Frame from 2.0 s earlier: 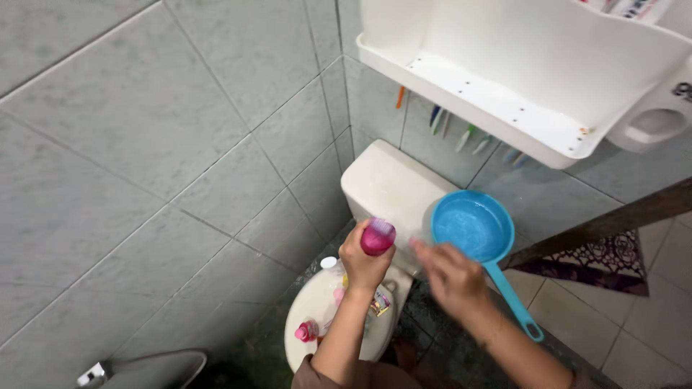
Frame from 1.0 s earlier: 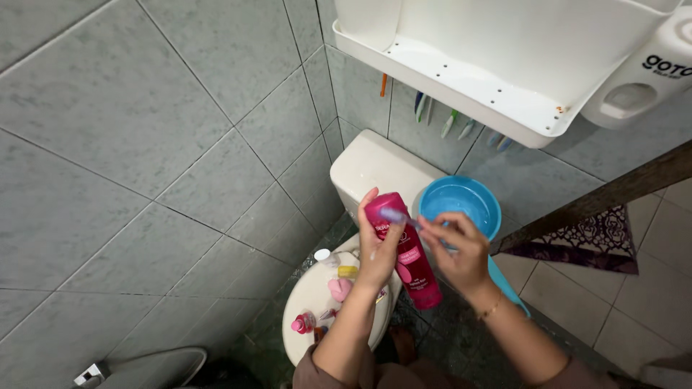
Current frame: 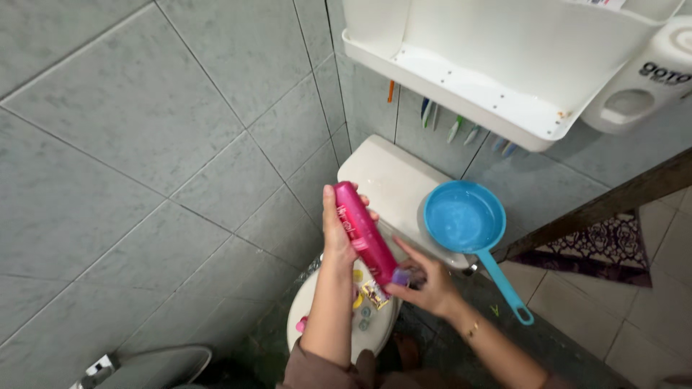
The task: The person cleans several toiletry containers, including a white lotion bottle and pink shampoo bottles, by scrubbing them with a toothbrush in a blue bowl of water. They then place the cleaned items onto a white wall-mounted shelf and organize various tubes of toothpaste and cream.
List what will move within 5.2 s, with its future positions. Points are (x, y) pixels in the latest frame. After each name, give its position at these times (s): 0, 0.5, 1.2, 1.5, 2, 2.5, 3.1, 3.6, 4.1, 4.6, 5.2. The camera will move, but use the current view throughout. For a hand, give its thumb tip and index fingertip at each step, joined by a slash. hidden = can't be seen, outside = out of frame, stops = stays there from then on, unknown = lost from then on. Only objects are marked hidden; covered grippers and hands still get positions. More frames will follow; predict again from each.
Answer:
dark pink shampoo bottle: (365, 238) (361, 244) (390, 260) (378, 250) (356, 238) (376, 253) (369, 255) (386, 270) (394, 260) (363, 249) (382, 208)
purple toothbrush: (411, 279) (360, 278) (380, 254) (386, 246) (381, 290) (382, 251) (384, 308) (403, 277) (415, 255) (409, 257) (504, 216)
left hand: (328, 191)/(354, 189) (340, 217)/(371, 219) (361, 222)/(405, 226) (347, 215)/(385, 221) (317, 214)/(350, 208) (340, 223)/(373, 214) (348, 221)/(371, 218) (373, 250)/(396, 230) (407, 266)/(400, 239) (344, 260)/(349, 223) (398, 202)/(379, 182)
right hand: (389, 289)/(392, 248) (404, 276)/(380, 261) (429, 243)/(410, 230) (432, 258)/(413, 243) (426, 293)/(411, 283) (420, 260)/(409, 244) (397, 296)/(394, 260) (430, 257)/(417, 242) (436, 272)/(424, 258) (419, 269)/(412, 247) (463, 218)/(463, 218)

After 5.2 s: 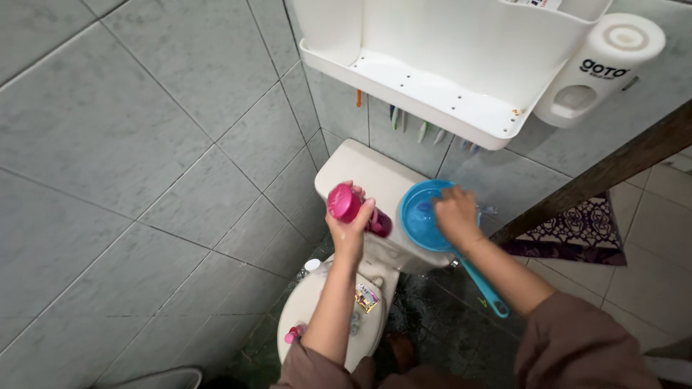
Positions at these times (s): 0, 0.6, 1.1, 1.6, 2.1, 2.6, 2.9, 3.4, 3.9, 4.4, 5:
dark pink shampoo bottle: (356, 209) (376, 185) (386, 181) (381, 185) (372, 187) (368, 197) (374, 196) (384, 188) (383, 189) (373, 192) (358, 172)
purple toothbrush: (465, 207) (450, 204) stops
blue water dipper: (435, 215) (435, 215) (435, 215) (435, 215) (435, 215) (440, 212) (439, 201) (437, 196) stops
left hand: (371, 202)/(351, 184) (393, 185)/(385, 169) (400, 179)/(392, 169) (391, 185)/(390, 167) (388, 196)/(375, 184) (385, 194)/(369, 180) (392, 196)/(377, 182) (402, 193)/(386, 173) (398, 181)/(388, 173) (393, 206)/(382, 201) (365, 191)/(362, 184)
right hand: (440, 211)/(440, 211) (378, 169)/(380, 174) (433, 231)/(436, 231) (376, 167)/(374, 172) (360, 182)/(365, 168) (430, 253)/(421, 239) (439, 239)/(426, 234) (414, 201)/(414, 209) (391, 172)/(392, 172) (417, 212)/(421, 217) (345, 181)/(349, 153)

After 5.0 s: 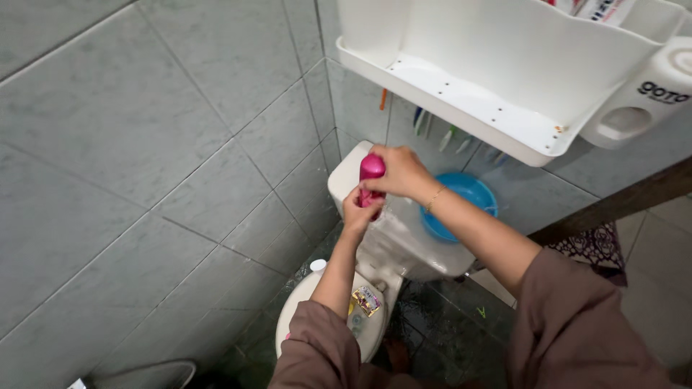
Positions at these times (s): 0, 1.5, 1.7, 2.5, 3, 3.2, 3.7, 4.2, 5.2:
dark pink shampoo bottle: (372, 177) hidden (419, 13) (433, 39) stops
purple toothbrush: (473, 215) (473, 215) (473, 215) (473, 215) (473, 215) (473, 215) (463, 199) (454, 183) (417, 259)
white lotion tube: (319, 267) (319, 267) (319, 267) (319, 267) (319, 259) (319, 255) (336, 256) (384, 214) (366, 214)
left hand: (379, 197)/(376, 189) (300, 259)/(284, 251) (299, 261)/(282, 253) (292, 263)/(279, 257) (278, 317)/(271, 309) (279, 323)/(271, 315) (355, 259)/(345, 249) (362, 203)/(385, 196) (363, 190)/(366, 196)

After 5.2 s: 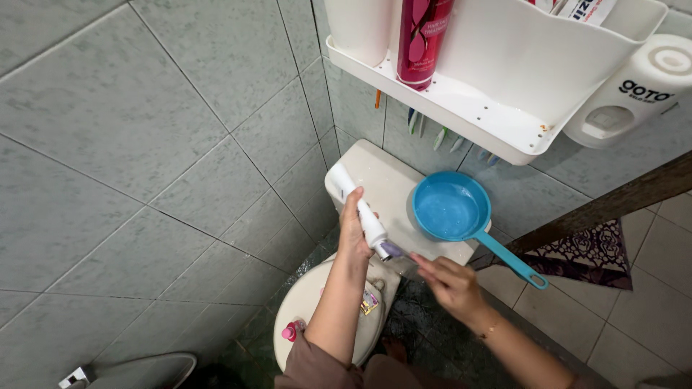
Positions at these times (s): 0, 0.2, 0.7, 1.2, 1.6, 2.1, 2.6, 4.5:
purple toothbrush: (409, 257) (418, 261) (451, 207) (454, 216) stops
white lotion tube: (360, 212) (355, 214) (362, 205) (412, 188) (387, 181) (389, 197) (386, 193) (377, 4)
left hand: (357, 188)/(361, 194) (354, 191)/(357, 197) (371, 192)/(364, 186) (429, 189)/(419, 180) (399, 187)/(387, 173) (394, 173)/(384, 162) (395, 189)/(370, 152) (351, 236)/(334, 215)
right hand: (419, 272)/(410, 258) (423, 272)/(415, 258) (458, 220)/(450, 208) (431, 222)/(430, 222) (413, 158)/(410, 170) (434, 211)/(441, 217) (391, 170)/(386, 170) outside

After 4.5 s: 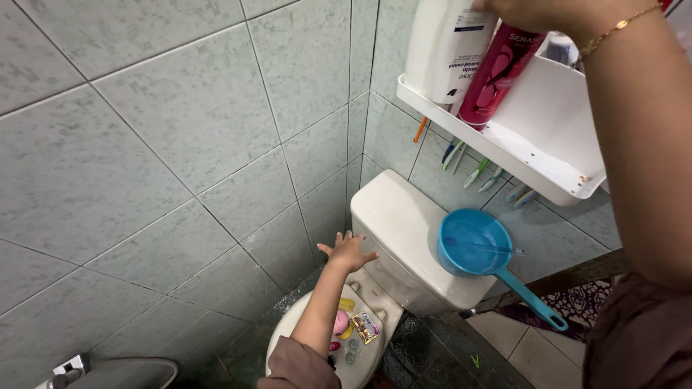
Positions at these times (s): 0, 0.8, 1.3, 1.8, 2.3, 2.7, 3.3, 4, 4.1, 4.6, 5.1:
dark pink shampoo bottle: (498, 73) (512, 61) (509, 63) (490, 113) stops
purple toothbrush: (481, 246) (481, 246) (481, 246) (481, 246) (481, 246) (481, 246) (481, 246) (481, 246) (472, 247) (449, 236) (452, 246)
white lotion tube: (463, 54) (471, 50) (475, 51) hidden hidden hidden hidden hidden hidden hidden (456, 90)
small pink baby shampoo bottle: (301, 349) (301, 349) (301, 349) (301, 349) (301, 349) (300, 350) (285, 304) (403, 259) (404, 255) (417, 251) (431, 264)
left hand: (379, 257)/(362, 236) (450, 104)/(434, 81) (452, 98)/(442, 80) (377, 166)/(371, 149) (305, 298)/(296, 287) (298, 343)/(296, 337) (292, 313)/(289, 298) (422, 277)/(415, 254) (421, 269)/(415, 252) (431, 266)/(411, 226) (445, 277)/(438, 255)
right hand: (477, 3)/(495, 6) (519, 37)/(549, 11) (512, 25)/(539, 6) unknown

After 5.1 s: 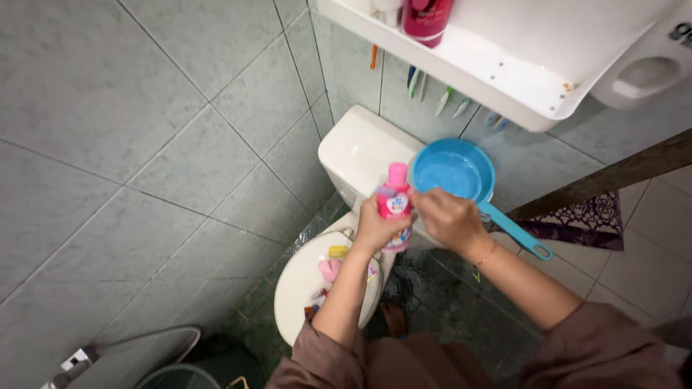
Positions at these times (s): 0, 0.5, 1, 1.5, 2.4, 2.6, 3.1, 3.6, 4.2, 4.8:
purple toothbrush: (403, 192) (422, 183) (419, 185) (442, 186) (498, 178) stops
small pink baby shampoo bottle: (396, 206) (399, 213) (398, 215) (392, 198) (392, 183) (391, 174) (395, 147) (392, 145) (370, 152) (376, 155)
left hand: (414, 217)/(406, 194) (416, 214)/(408, 198) (367, 193)/(397, 197) (405, 189)/(387, 170) (410, 185)/(402, 179) (410, 178)/(400, 171) (406, 157)/(404, 147) (407, 159)/(383, 128) (356, 155)/(377, 158) (368, 153)/(382, 159)
right hand: (419, 204)/(409, 196) (430, 199)/(424, 191) (432, 201)/(429, 195) (445, 184)/(440, 184) (438, 176)/(439, 174) (423, 178)/(425, 182) (395, 148)/(389, 139) (391, 142)/(398, 129) (424, 145)/(430, 159) (388, 111)/(386, 121)

